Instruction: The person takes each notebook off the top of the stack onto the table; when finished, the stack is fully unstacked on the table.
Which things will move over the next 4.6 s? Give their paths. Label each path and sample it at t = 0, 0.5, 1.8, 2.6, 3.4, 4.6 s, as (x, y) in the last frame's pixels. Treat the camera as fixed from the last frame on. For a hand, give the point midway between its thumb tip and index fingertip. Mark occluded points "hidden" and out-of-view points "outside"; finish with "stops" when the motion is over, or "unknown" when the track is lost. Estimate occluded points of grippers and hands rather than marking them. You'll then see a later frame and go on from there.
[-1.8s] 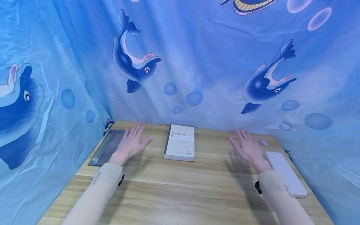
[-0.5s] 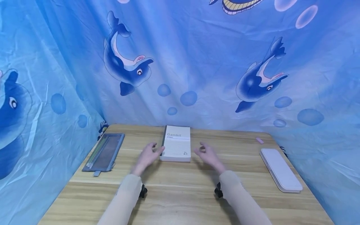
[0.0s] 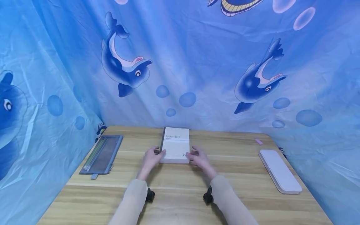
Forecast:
cream notebook with dark spine: (175, 143) (175, 143) (174, 143) (167, 141) (149, 137) (142, 144)
left hand: (158, 150) (158, 153) (155, 154) (147, 150) (128, 148) (121, 153)

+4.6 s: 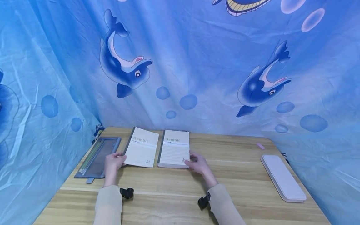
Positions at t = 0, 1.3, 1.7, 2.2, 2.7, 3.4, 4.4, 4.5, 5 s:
left hand: (118, 156) (118, 159) (117, 158) (127, 150) (140, 148) (154, 155) (156, 157) stops

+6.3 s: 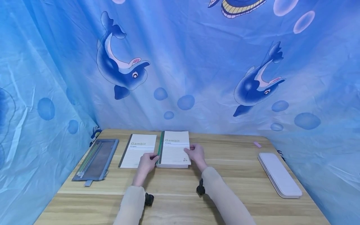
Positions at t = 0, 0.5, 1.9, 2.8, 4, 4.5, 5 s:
cream notebook with dark spine: (175, 148) (181, 148) (203, 148) (205, 152) (204, 153) (204, 157) (204, 157)
right hand: (183, 149) (189, 148) (211, 149) (214, 153) (213, 155) (215, 155) (211, 149)

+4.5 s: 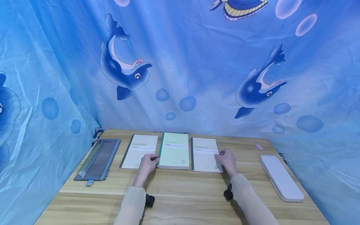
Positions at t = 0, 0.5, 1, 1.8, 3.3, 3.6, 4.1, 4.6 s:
light green notebook: (174, 149) (174, 149) (174, 149) (174, 149) (183, 150) (188, 150) (198, 148) (211, 147)
right hand: (216, 157) (212, 151) (197, 150) (183, 154) (194, 154) (199, 154) (209, 153) (220, 153)

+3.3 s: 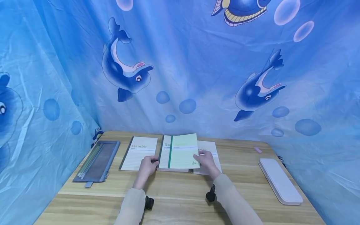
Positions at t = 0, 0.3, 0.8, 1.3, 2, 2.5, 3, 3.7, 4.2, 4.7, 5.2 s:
light green notebook: (184, 151) (189, 151) (198, 150) (211, 149) (228, 153) (233, 157) (234, 158) stops
right hand: (193, 156) (198, 156) (208, 156) (220, 156) (238, 159) (245, 161) (248, 162) (248, 166) (248, 166) (246, 166) (234, 157)

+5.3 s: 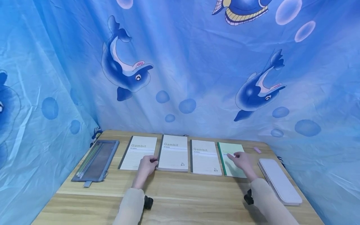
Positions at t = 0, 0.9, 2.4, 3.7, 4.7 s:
cream notebook with dark spine: (173, 152) (173, 152) (173, 152) (183, 153) (203, 159)
right hand: (230, 156) (205, 152) (180, 160) (192, 158) (213, 162)

